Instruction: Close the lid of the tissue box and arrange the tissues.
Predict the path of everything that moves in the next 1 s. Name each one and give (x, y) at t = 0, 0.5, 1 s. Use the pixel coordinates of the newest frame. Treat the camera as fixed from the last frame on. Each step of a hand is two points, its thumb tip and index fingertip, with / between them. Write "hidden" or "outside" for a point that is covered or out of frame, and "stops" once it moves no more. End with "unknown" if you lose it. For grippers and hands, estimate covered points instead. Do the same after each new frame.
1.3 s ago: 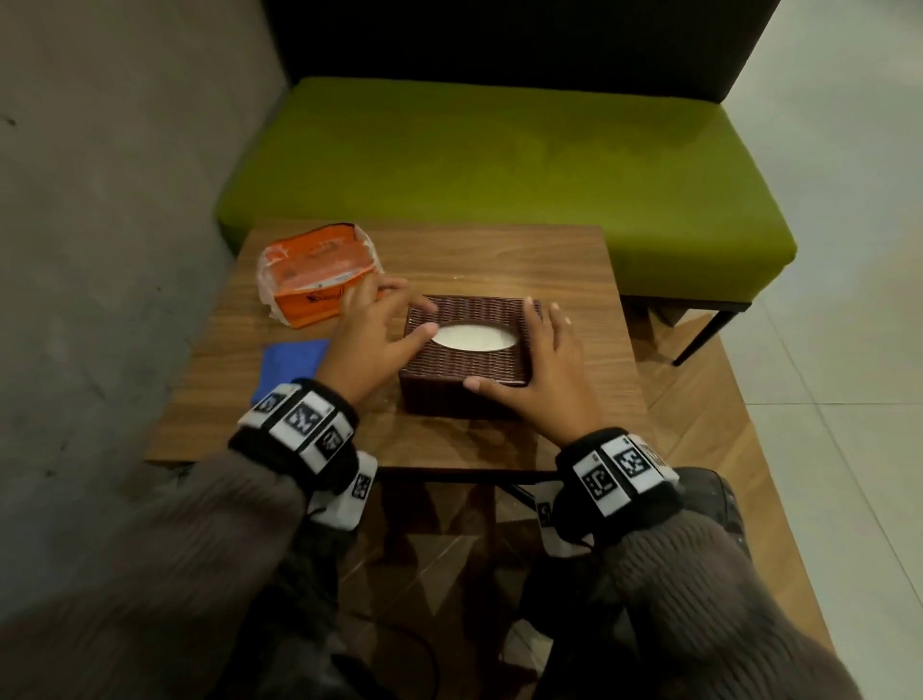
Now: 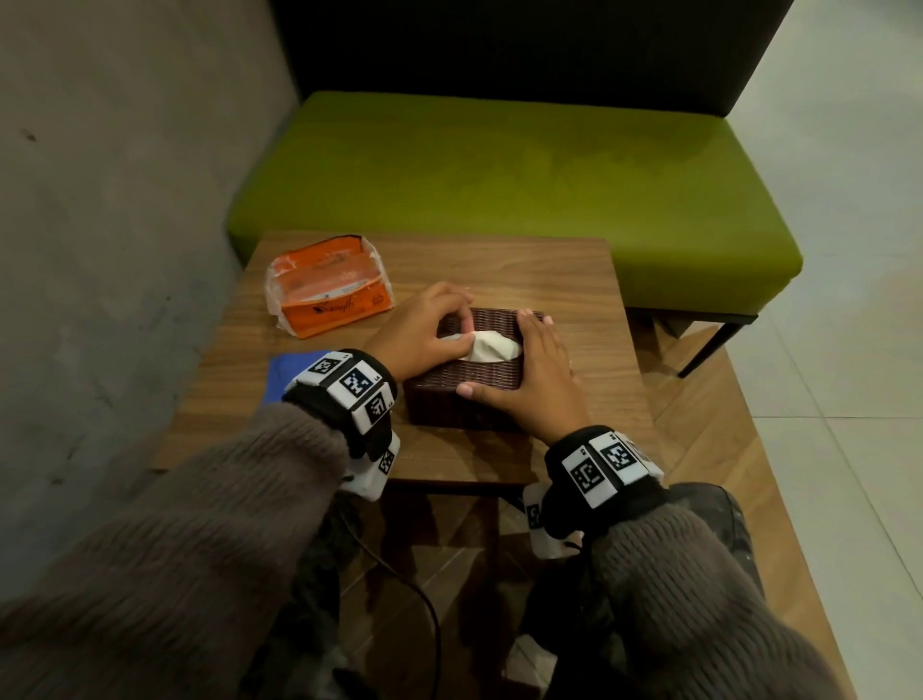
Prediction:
brown woven tissue box: (476, 367) (480, 367) (484, 331)
left hand: (471, 335)/(468, 330) (434, 368)/(433, 348) (443, 367)/(452, 328)
right hand: (461, 385)/(523, 310) (499, 396)/(529, 354) (528, 379)/(518, 337)

